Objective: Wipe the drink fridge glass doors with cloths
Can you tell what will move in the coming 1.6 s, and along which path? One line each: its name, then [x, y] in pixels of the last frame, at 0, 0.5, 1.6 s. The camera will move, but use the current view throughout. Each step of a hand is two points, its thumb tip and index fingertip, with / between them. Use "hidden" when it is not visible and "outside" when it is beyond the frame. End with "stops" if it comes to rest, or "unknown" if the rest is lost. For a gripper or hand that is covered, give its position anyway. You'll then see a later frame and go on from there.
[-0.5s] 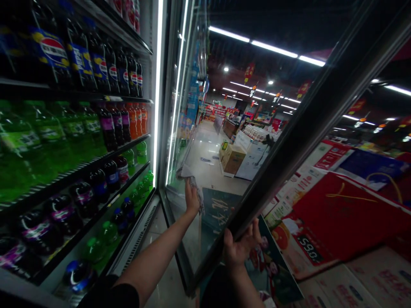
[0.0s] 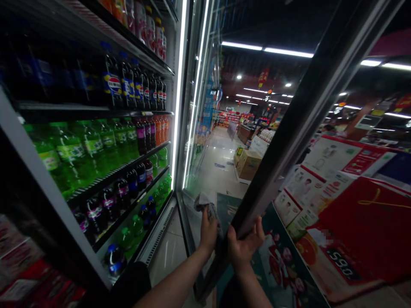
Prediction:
grey cleaning cloth: [207, 212] [182, 239] [33, 303]
glass fridge door: [238, 133] [218, 144] [148, 128]
left hand: [215, 219]/[210, 204] [176, 239]/[175, 217] outside
right hand: [228, 226]/[257, 220] [200, 234]/[228, 227] [111, 252]/[135, 224]

